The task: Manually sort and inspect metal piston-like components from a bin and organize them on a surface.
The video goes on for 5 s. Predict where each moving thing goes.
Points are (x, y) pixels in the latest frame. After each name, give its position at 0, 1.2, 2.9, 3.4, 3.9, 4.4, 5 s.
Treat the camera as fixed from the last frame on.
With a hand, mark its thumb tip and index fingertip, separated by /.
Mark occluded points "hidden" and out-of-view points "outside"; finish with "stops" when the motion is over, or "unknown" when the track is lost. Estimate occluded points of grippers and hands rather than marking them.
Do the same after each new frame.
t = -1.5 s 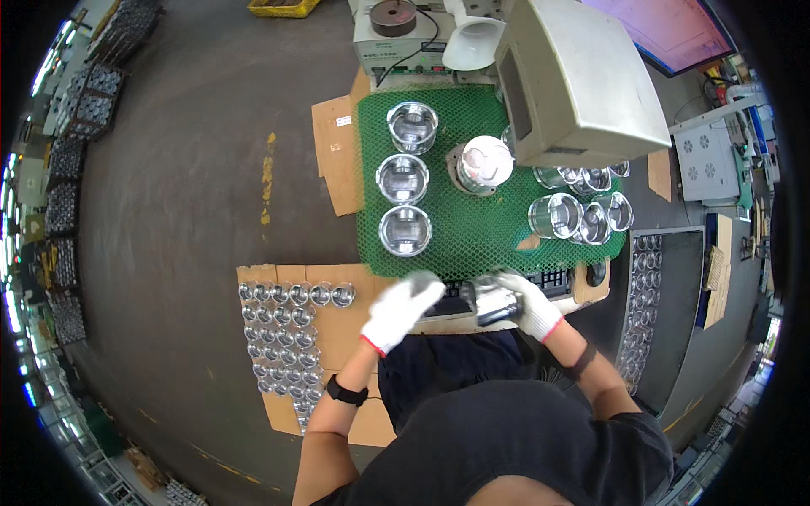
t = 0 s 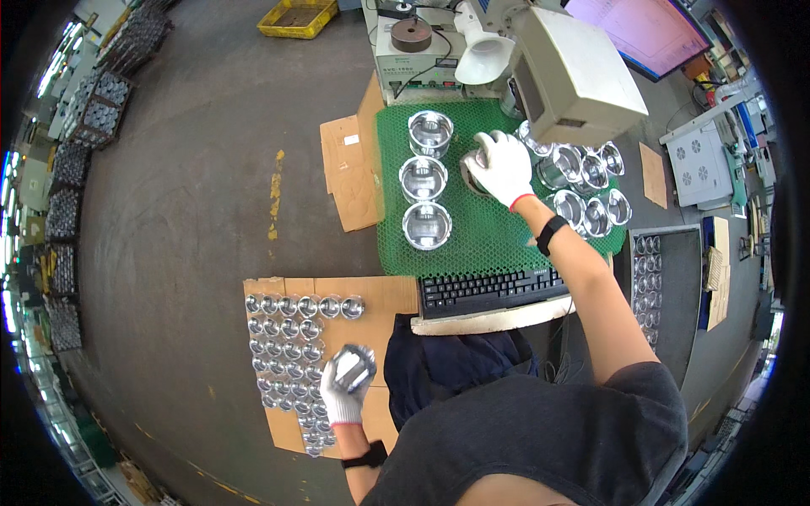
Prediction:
shiny metal piston: (353, 368) (478, 245) (478, 233) stops
shiny metal piston: (482, 168) (493, 165) (493, 165) (493, 165) (508, 162) (416, 186) (355, 375)
shiny metal piston: (564, 210) (564, 210) (404, 332) (503, 277) (566, 279) (492, 168) (481, 170)
left hand: (328, 362)/(344, 352) (421, 302)/(432, 296) (367, 332)/(391, 303) (478, 266)/(487, 267) (512, 173)/(506, 152) (432, 187)/(396, 154) (336, 364)/(348, 355)
right hand: (471, 162)/(482, 139) (489, 247)/(486, 240) (431, 317)/(417, 305) (511, 282)/(500, 238) (579, 259)/(569, 259) (495, 184)/(501, 156) (471, 163)/(481, 140)

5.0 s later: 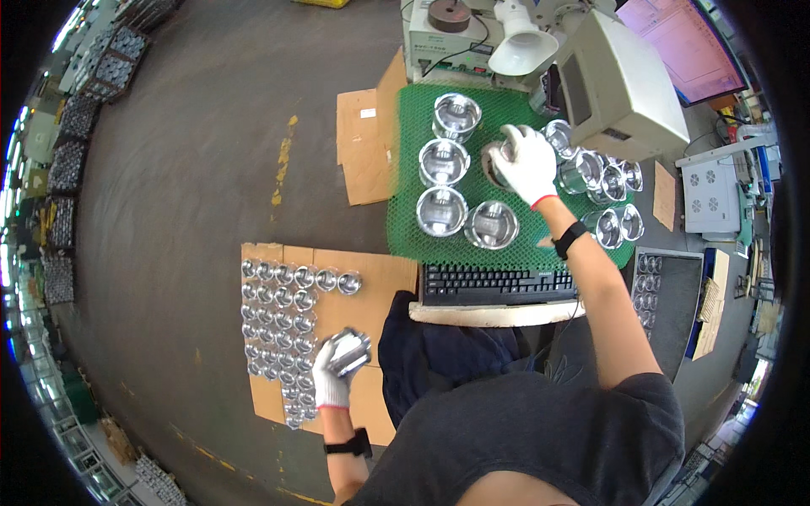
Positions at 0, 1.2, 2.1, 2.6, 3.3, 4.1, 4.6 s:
shiny metal piston: (491, 225) (491, 225) (486, 222) (541, 289) (547, 455) (561, 490) (598, 445)
shiny metal piston: (347, 353) (460, 258) (436, 259) (503, 335) (520, 443) (548, 483) (593, 432)
shiny metal piston: (440, 210) (440, 210) (438, 209) (496, 286) (556, 431) (575, 474) (611, 428)
pair of metal pistons: (451, 139) (451, 139) (451, 139) (451, 135) (422, 185) (604, 419) (606, 420)
left hand: (329, 340)/(342, 331) (431, 264)/(469, 269) (412, 262)/(444, 267) (450, 155)/(456, 118) (440, 175)/(429, 159) (603, 420)/(612, 412) (600, 427)/(609, 420)
right hand: (496, 152)/(509, 131) (473, 274)/(467, 255) (451, 237)/(444, 217) (503, 308)/(502, 299) (529, 438)/(540, 432) (551, 481)/(559, 474) (593, 434)/(597, 430)

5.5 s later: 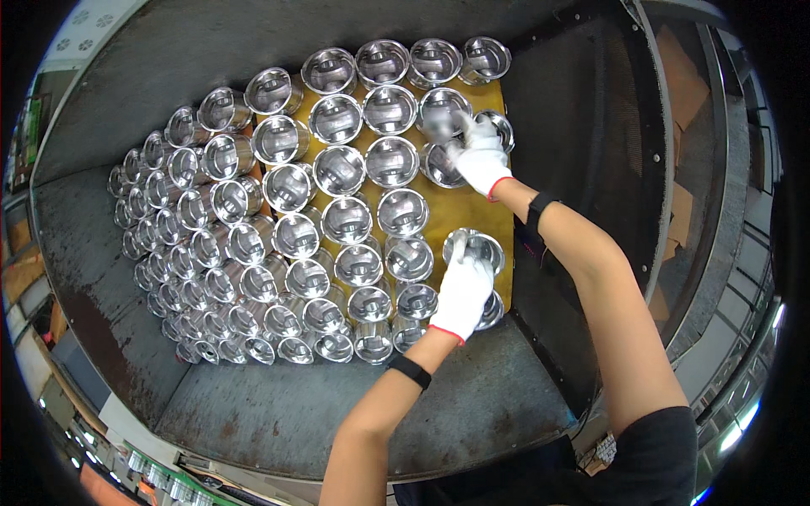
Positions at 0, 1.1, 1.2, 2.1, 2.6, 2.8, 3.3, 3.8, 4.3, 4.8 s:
pair of metal pistons: (477, 278) (449, 277) (451, 281) hidden hidden hidden hidden hidden hidden hidden
shiny metal piston: hidden hidden hidden hidden (426, 467) (426, 467) (426, 467) (422, 457) (421, 455) (383, 437)
pair of metal pistons: hidden hidden hidden hidden hidden (417, 471) (417, 471) (415, 465) (415, 461) (368, 441)
left hand: (476, 272)/(477, 264) (460, 300)/(459, 280) (462, 322)/(459, 304) outside outside outside (491, 477)/(493, 471) (470, 446)/(475, 437) (444, 456)/(451, 461) (446, 448)/(448, 448)
right hand: (457, 146)/(456, 118) (488, 209)/(498, 179) (489, 218)/(497, 188) (386, 418)/(386, 385) (351, 449)/(347, 436) (350, 483)/(333, 469) (427, 488)/(420, 480) (420, 455)/(420, 459) (418, 456)/(418, 454) (376, 432)/(373, 431)

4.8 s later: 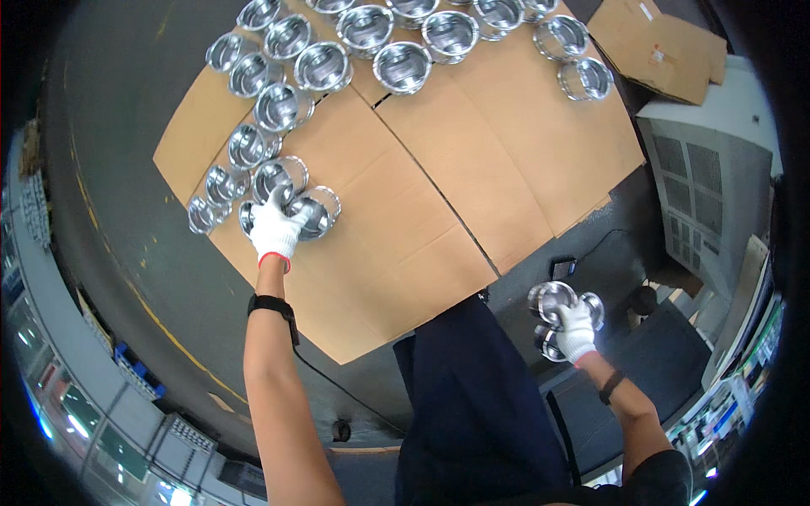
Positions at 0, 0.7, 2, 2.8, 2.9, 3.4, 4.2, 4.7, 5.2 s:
shiny metal piston: (552, 343) (562, 419) (764, 322) (740, 374) (733, 388) (748, 376) hidden (756, 356) hidden
pair of metal pistons: (567, 305) (595, 392) hidden hidden hidden hidden hidden hidden hidden
bunch of metal pistons: (287, 205) (341, 310) hidden hidden hidden hidden hidden hidden hidden
left hand: (306, 208)/(284, 187) (339, 320)/(324, 280) unknown
right hand: (555, 325)/(556, 311) (563, 410)/(575, 392) unknown

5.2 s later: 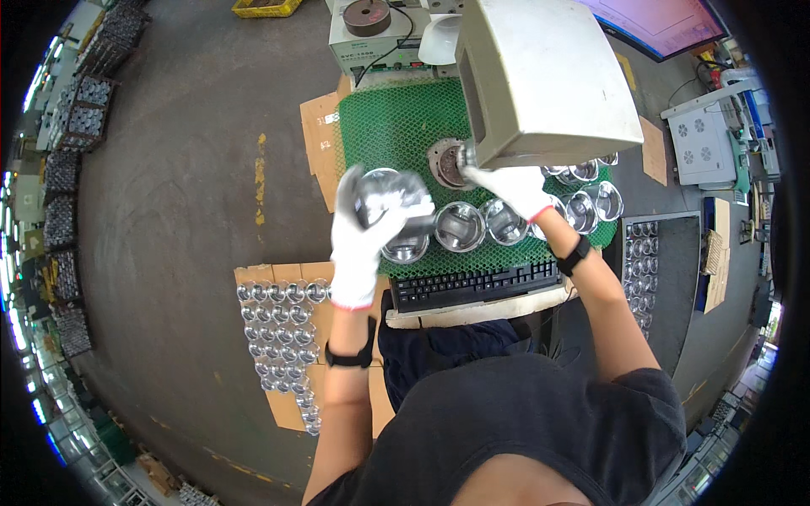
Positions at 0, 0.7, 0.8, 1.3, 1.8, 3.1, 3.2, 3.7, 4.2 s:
shiny metal piston: (392, 200) (344, 381) (348, 365) (429, 342) (545, 376) (578, 391) (581, 391) (606, 381) (614, 381)
shiny metal piston: (470, 159) (449, 161) (446, 160) (464, 163) stops
left hand: (400, 211)/(357, 172) (330, 369)/(335, 360) (338, 356)/(329, 346) (442, 357)/(418, 304) (496, 310)/(502, 285) (597, 360)/(594, 356) stops
right hand: (468, 168)/(485, 158) (436, 155)/(445, 132) (433, 159)/(443, 134) (462, 325)/(442, 326) (570, 343)/(547, 341) (571, 388)/(568, 388) (574, 388)/(571, 387) (600, 380)/(596, 381) (602, 381)/(605, 381)

